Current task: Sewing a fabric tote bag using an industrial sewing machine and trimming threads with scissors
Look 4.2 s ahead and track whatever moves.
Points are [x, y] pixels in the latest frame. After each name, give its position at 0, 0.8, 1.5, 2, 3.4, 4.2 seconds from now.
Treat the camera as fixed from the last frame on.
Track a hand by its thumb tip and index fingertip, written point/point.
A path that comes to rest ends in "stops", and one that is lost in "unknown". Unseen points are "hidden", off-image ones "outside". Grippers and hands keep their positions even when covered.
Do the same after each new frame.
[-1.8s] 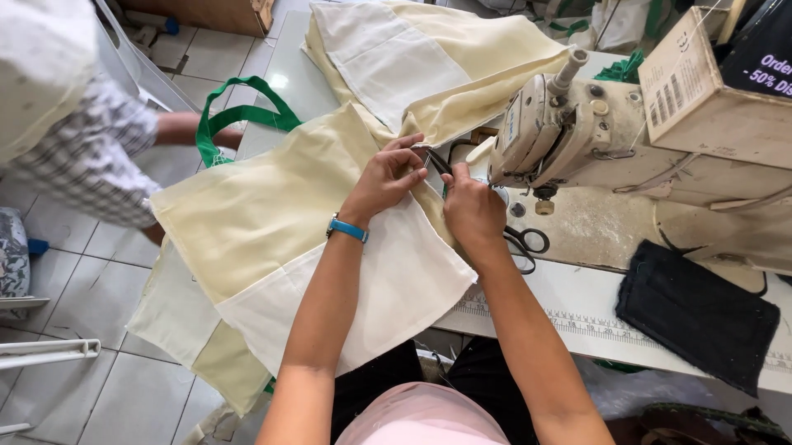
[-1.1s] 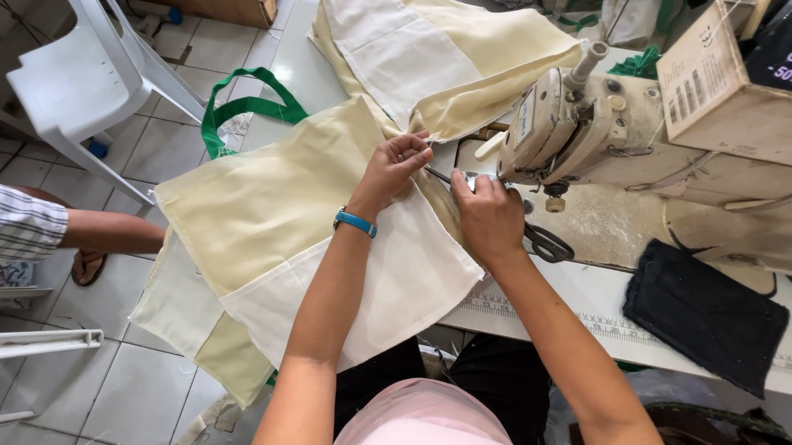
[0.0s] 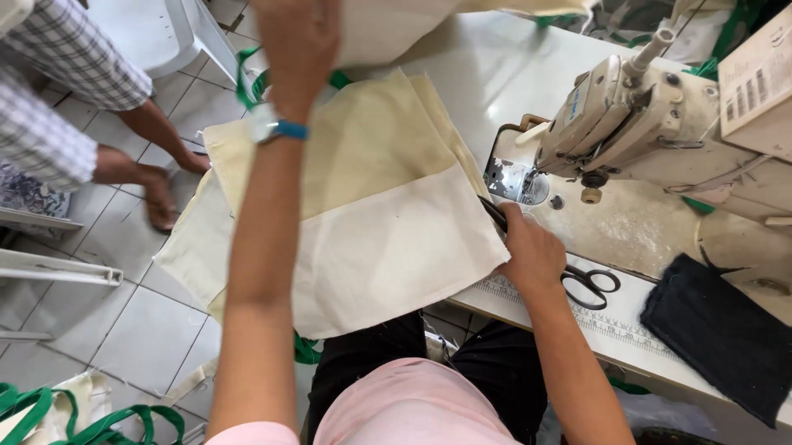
cream tote bag with white pocket and green handles: hidden [356, 156] [360, 147] [334, 142] [304, 193] [337, 181]
cream tote bag with white pocket and green handles: [353, 204] [493, 223] [495, 227] [449, 214] [431, 237] [432, 242]
large black scissors: [551, 260] [616, 298] [598, 284] [698, 318] [573, 274] outside
right hand: [495, 255]/[504, 210] [551, 260]/[561, 255] [532, 240]/[537, 246] [647, 264]/[641, 263] [486, 233]/[500, 232] outside

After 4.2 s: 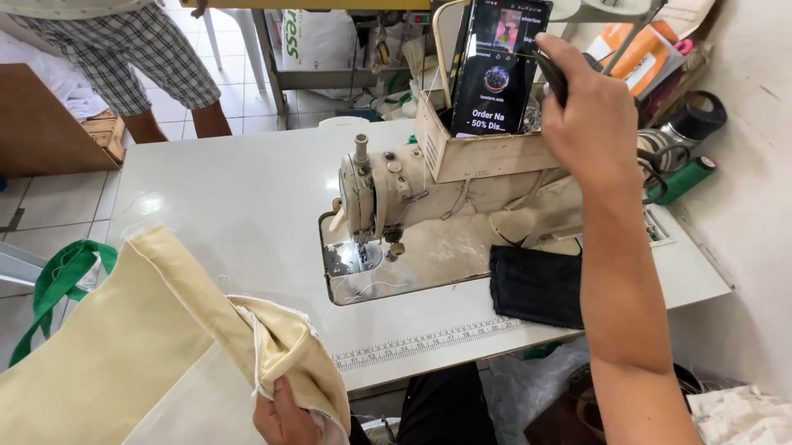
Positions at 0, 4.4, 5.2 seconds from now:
cream tote bag with white pocket and green handles: [155, 371] [169, 358] [147, 383]
cream tote bag with white pocket and green handles: [297, 358] [299, 372] [302, 335]
large black scissors: [613, 124] [547, 276] [547, 276]
left hand: [277, 372]/[280, 348] [278, 383]/[283, 374] [296, 370]/[303, 363]

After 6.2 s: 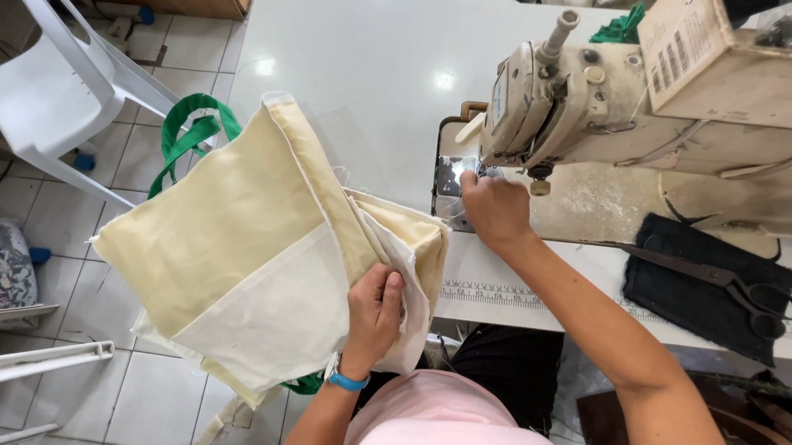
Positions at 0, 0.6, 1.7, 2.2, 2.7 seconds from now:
left hand: [392, 273]/[402, 290] [393, 273]/[403, 288] [393, 275]/[402, 286] [392, 272]/[401, 285] [422, 328]/[395, 280]
right hand: [483, 194]/[477, 190] [524, 180]/[533, 186] [482, 190]/[485, 193] [532, 171]/[551, 181] [420, 297]/[429, 230]

